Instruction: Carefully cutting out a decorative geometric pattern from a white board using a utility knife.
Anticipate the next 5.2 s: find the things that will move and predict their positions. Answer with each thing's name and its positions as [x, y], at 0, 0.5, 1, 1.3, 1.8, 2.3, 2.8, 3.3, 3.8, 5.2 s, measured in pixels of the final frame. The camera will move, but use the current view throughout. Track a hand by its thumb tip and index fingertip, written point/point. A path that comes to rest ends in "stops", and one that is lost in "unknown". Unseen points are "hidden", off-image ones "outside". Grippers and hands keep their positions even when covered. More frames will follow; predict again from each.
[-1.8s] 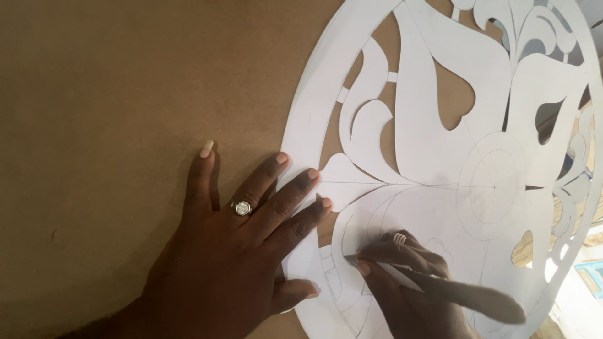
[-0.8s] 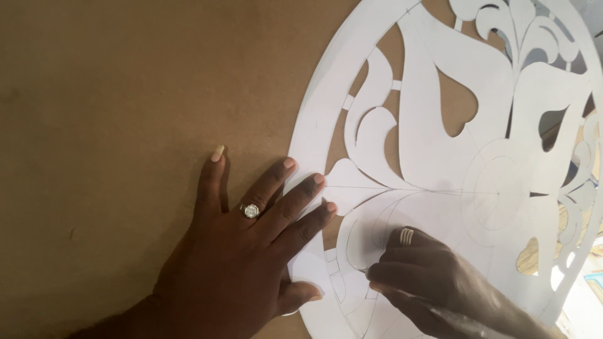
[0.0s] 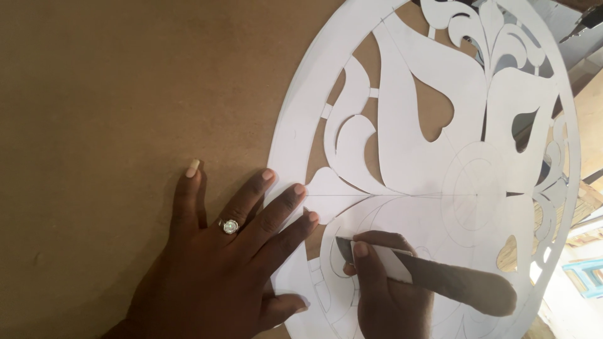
utility knife with wrapped handle: [426, 273] [427, 256] [425, 258] [424, 261] [422, 267] [422, 281] [426, 288] [433, 280] [431, 281] [419, 265]
left hand: [303, 303]/[304, 217] [304, 303]/[305, 215] [305, 303]/[305, 217] [307, 303]/[306, 216] [307, 303]/[306, 216] [305, 306]/[307, 216] [303, 307]/[309, 219] [302, 307]/[306, 218] [301, 305]/[307, 222] [307, 307]/[308, 247]
right hand: [360, 243]/[355, 244] [357, 231]/[356, 242] [355, 234]/[352, 243] [352, 234]/[351, 245] [350, 245]/[350, 250] [354, 268]/[356, 264] [358, 280]/[358, 275] [361, 275]/[366, 269] [355, 279]/[359, 272] [357, 243]/[353, 248]

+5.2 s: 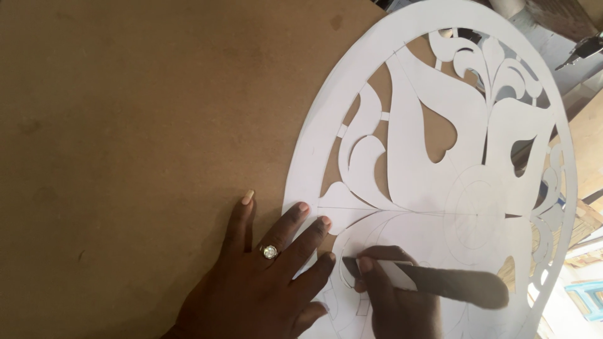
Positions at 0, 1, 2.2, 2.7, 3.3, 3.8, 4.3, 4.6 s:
utility knife with wrapped handle: [426, 280] [426, 277] [426, 287] [430, 294] [451, 314] [449, 314] [453, 312] [436, 309]
round white decorative stencil board: [458, 215] [458, 215] [458, 215] [458, 215] [458, 215] [458, 215] [463, 217] [474, 239]
left hand: [322, 315]/[325, 259] [320, 312]/[324, 258] [320, 311]/[323, 254] [329, 304]/[333, 249] [333, 291]/[329, 288] [336, 261]/[338, 259] [315, 328]/[305, 303] [314, 325]/[308, 277]
right hand: [367, 256]/[363, 260] [369, 254]/[361, 257] [366, 272]/[365, 268] [364, 275]/[362, 270] [404, 286]/[394, 278] [404, 286]/[398, 280] [408, 278]/[398, 274] [396, 270]/[390, 266]

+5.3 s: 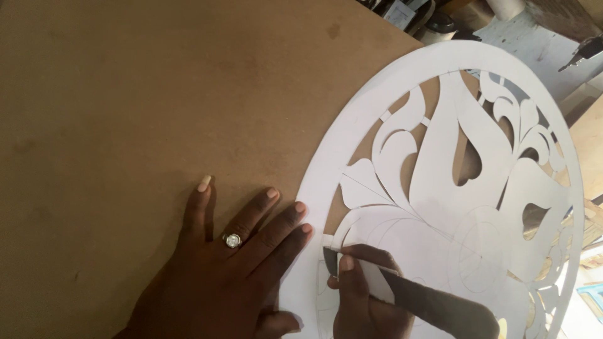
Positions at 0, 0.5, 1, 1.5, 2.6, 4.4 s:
utility knife with wrapped handle: [407, 294] [405, 291] [405, 274] [403, 276] [402, 298] hidden
right hand: [348, 259]/[346, 255] [347, 254]/[346, 255] [339, 244]/[339, 247] [335, 249]/[337, 254] [335, 277]/[335, 276] unknown

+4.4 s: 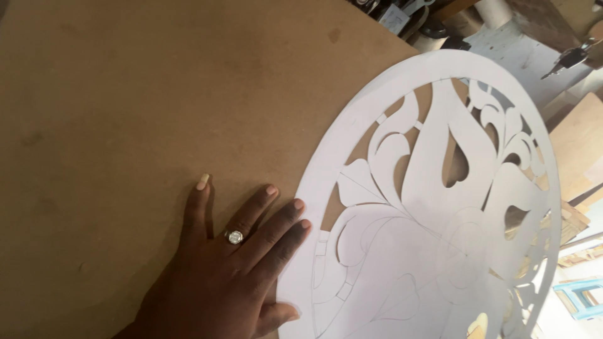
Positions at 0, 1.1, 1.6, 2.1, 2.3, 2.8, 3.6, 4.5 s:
utility knife with wrapped handle: hidden hidden outside [389, 268] [391, 268] [387, 262] [375, 248] [380, 260]
round white decorative stencil board: [449, 249] [474, 172] [440, 181] [431, 157] [422, 159] stops
left hand: [295, 319]/[299, 227] [279, 307]/[294, 258] [280, 312]/[292, 255] [291, 309]/[290, 252] stops

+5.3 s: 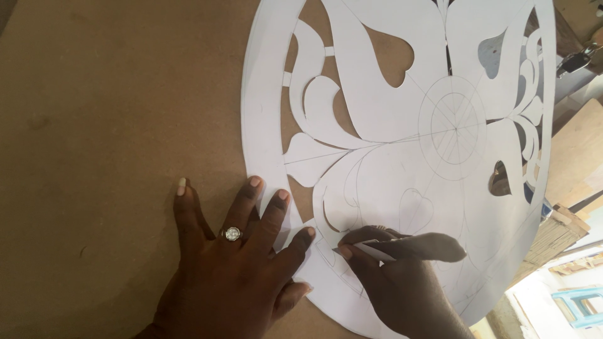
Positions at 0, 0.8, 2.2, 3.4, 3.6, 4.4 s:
utility knife with wrapped handle: [400, 249] [407, 257] [409, 275] [395, 287] [391, 299] [377, 305]
left hand: [311, 293]/[306, 236] [311, 291]/[307, 234] [308, 288]/[300, 232] [304, 296]/[306, 232] [301, 296]/[307, 234] [294, 285]/[288, 255]
right hand: [349, 254]/[346, 243] [345, 249]/[348, 253] [355, 252]/[351, 263] [350, 262]/[346, 263] [343, 273]/[340, 270] [346, 275]/[348, 274]

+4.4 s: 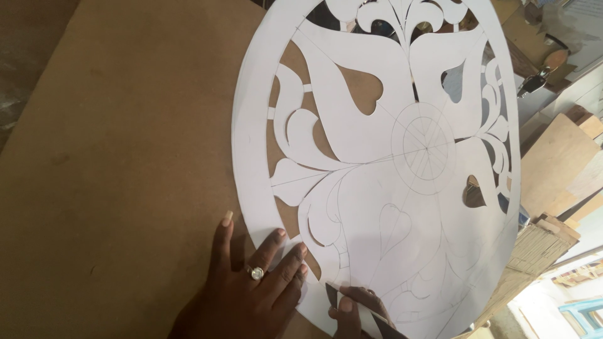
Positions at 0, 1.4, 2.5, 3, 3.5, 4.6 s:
utility knife with wrapped handle: [377, 322] [377, 304] hidden hidden [428, 285] [426, 259]
round white decorative stencil board: [412, 155] [412, 155] [416, 152] [416, 166] stops
left hand: [302, 300]/[296, 272] [302, 303]/[297, 285] [298, 282]/[302, 267] [312, 284]/[313, 232] [319, 298]/[320, 233] [319, 294]/[318, 230]
right hand: [348, 292]/[349, 291] [349, 277]/[349, 278] unknown

